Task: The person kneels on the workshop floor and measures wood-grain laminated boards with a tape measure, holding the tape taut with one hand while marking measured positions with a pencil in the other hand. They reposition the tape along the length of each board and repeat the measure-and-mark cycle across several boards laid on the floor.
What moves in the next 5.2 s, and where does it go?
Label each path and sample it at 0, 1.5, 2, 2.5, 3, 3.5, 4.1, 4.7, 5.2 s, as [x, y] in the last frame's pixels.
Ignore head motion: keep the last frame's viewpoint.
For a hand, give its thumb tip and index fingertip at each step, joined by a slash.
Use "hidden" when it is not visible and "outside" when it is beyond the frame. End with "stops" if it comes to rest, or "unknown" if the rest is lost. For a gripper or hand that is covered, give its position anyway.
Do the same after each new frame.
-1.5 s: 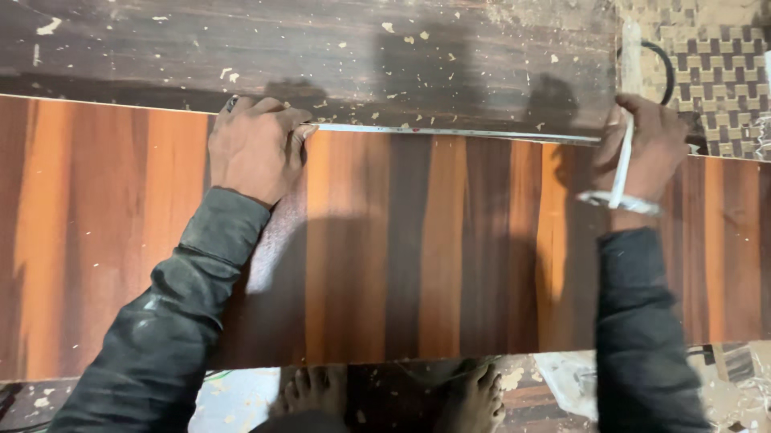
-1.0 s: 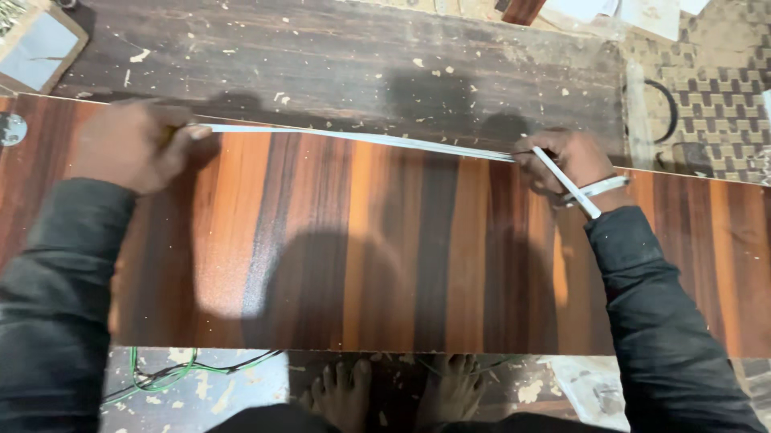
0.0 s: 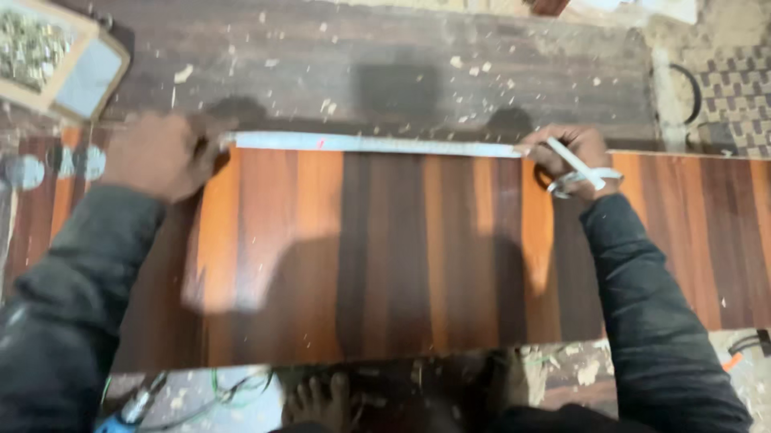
white pencil: [575, 162] [582, 174] [577, 170] [575, 173] [574, 174] [577, 177] [576, 176] [585, 208] [562, 201]
left hand: [218, 142]/[208, 134] [213, 139]/[203, 136] [215, 132]/[208, 133] [208, 135]/[206, 136] [199, 143]/[206, 130] stops
right hand: [528, 145]/[526, 148] [526, 142]/[530, 150] [519, 140]/[523, 142] [520, 142]/[524, 145] [527, 145]/[530, 149] [530, 146]/[531, 151] [528, 143]/[530, 147] [558, 153]/[557, 157] [538, 159]/[540, 149]

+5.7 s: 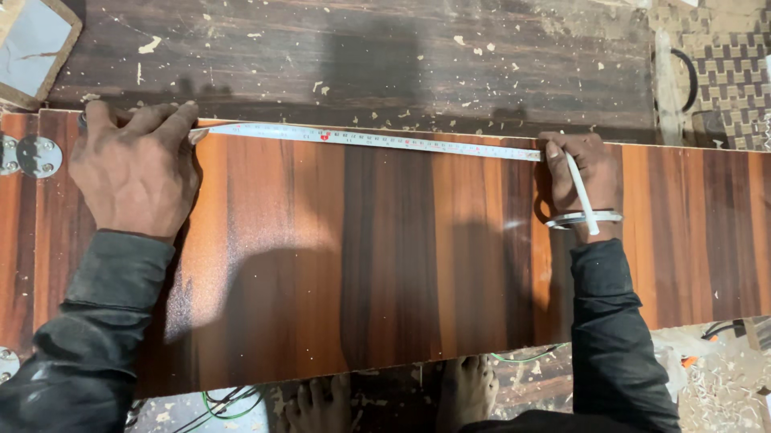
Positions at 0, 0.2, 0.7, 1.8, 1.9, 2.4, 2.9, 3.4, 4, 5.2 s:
white pencil: [582, 194] [579, 201] [589, 186] [585, 188] [559, 178] [444, 162] [425, 160] [422, 162] [422, 163] [417, 167]
right hand: [551, 146]/[544, 138] [545, 151]/[547, 143] [550, 141]/[547, 139] [578, 134]/[554, 132] [516, 129]/[501, 149] [395, 152]/[393, 145] [374, 149]/[371, 140] stops

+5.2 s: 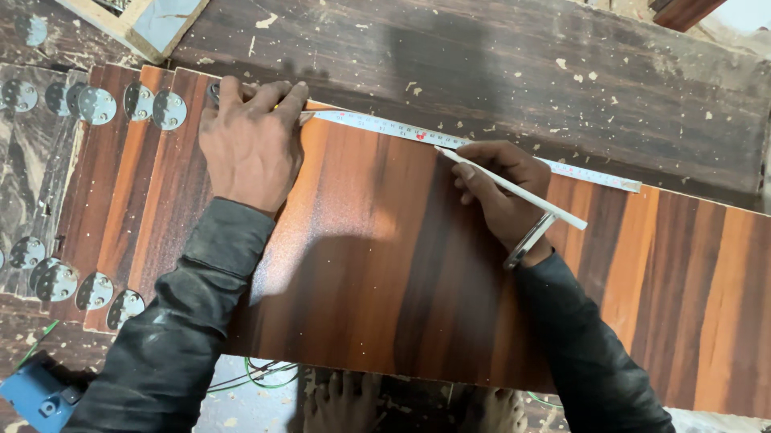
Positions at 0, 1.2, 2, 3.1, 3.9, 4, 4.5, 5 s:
white pencil: [511, 188] [519, 182] [502, 185] [521, 186] [538, 196] [537, 194] [528, 195] [526, 192]
right hand: [467, 164]/[464, 151] [480, 153]/[470, 150] [463, 160]/[457, 152] [484, 156]/[474, 153] [494, 168]/[492, 160] [493, 168]/[492, 160] [485, 168]/[483, 158] [484, 165]/[481, 157]

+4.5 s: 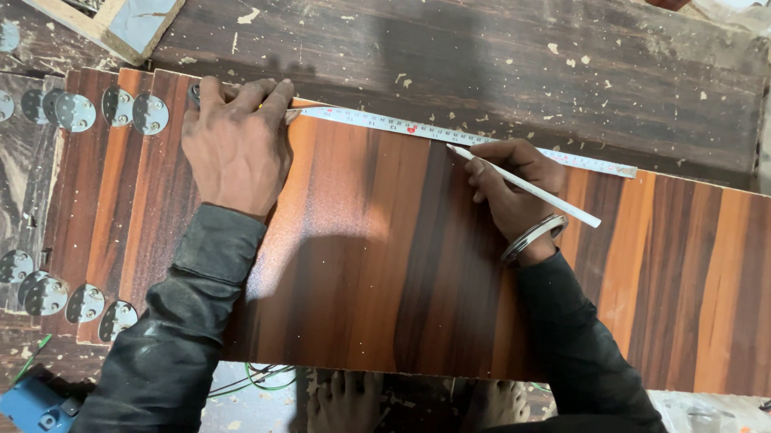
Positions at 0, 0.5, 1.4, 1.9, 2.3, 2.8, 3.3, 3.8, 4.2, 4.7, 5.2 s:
tape measure: [434, 132] [434, 132] [434, 132] [433, 133] [434, 126] [432, 123] [433, 124] [434, 124] [434, 122] [442, 123] [489, 87]
white pencil: [524, 185] [521, 183] [523, 183] [521, 182] [500, 204] [437, 216] [449, 209] [467, 208] [441, 209] [497, 253] outside
left hand: [279, 110]/[284, 88] [281, 110]/[283, 87] [279, 111]/[283, 89] [279, 112]/[283, 89] [279, 111]/[284, 90] [278, 113]/[283, 89] [286, 112]/[288, 91] [282, 109]/[286, 89] [278, 111]/[285, 94] [292, 101]/[304, 89] [369, 108]/[372, 107]
right hand: [479, 160]/[477, 150] [478, 157]/[475, 149] [475, 159]/[473, 152] [478, 160]/[476, 151] [468, 162]/[463, 151] [411, 185]/[407, 162] [427, 182]/[426, 151] [461, 178]/[447, 155] [427, 178]/[423, 167] [479, 216]/[481, 201] [681, 420]/[684, 412]

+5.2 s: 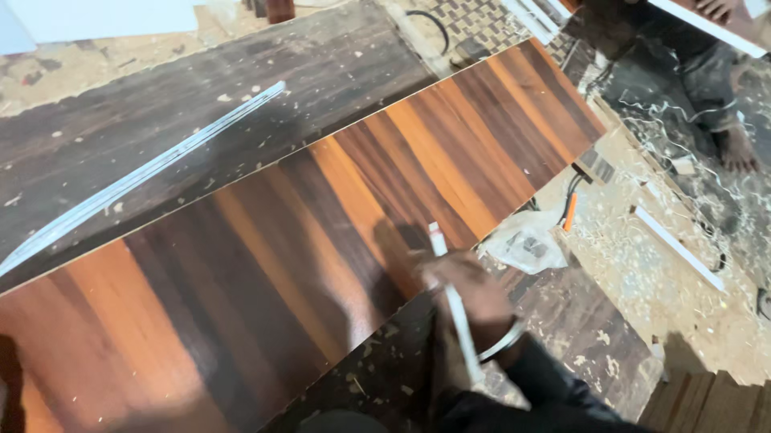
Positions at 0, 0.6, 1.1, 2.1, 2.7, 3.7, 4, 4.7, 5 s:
tape measure: [130, 182] [284, 80] [233, 145] [265, 129] [297, 113] [437, 102] [433, 101] [439, 90] [439, 90]
white pencil: [455, 304] [474, 140] [453, 109] [338, 196] [355, 187] [534, 58] [532, 51] stops
left hand: [10, 280]/[28, 273] [214, 172]/[224, 184] [199, 262]/[200, 268] [206, 246]/[205, 250] [235, 235]/[238, 233] [365, 148]/[359, 145] [365, 147]/[356, 142] [391, 113]/[383, 104] [390, 115]/[384, 105]
right hand: [430, 283]/[427, 276] [462, 131]/[463, 121] [444, 102]/[438, 86] [330, 186]/[323, 186] [328, 187]/[322, 184] [520, 53]/[523, 45] [518, 48]/[520, 45] [513, 45]/[516, 43] [513, 42]/[516, 41]

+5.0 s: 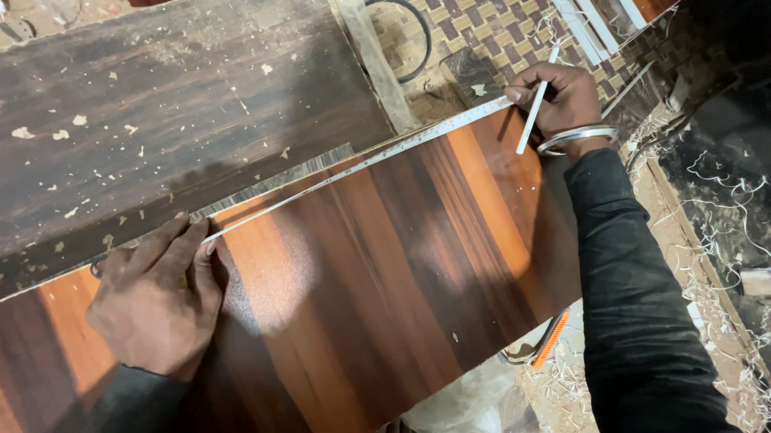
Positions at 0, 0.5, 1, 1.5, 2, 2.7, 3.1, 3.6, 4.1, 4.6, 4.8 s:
tape measure: [337, 177] [337, 177] [325, 184] [338, 210] [331, 176] [391, 166] [391, 161] [374, 171] [369, 176] [367, 180] [365, 181]
white pencil: [536, 102] [540, 104] [610, 95] [609, 104] [588, 124] [611, 133] [606, 129] [593, 104] [602, 107] [588, 109] [586, 112]
left hand: [203, 241]/[198, 219] [197, 247]/[197, 222] [189, 256]/[188, 230] [183, 266]/[187, 248] [203, 240]/[198, 239] [277, 209]/[264, 221] [269, 198]/[253, 206] [204, 229]/[205, 214] [195, 237]/[196, 224] [187, 245]/[198, 231] [190, 248]/[198, 230]
right hand: [507, 88]/[513, 87] [514, 81]/[518, 84] [606, 60]/[545, 69] [617, 73]/[562, 74] [552, 90]/[552, 78] [597, 85]/[583, 82] [585, 82]/[574, 82] [581, 76]/[536, 88] [534, 108]/[534, 105] [528, 113]/[522, 105] [523, 116]/[520, 110]

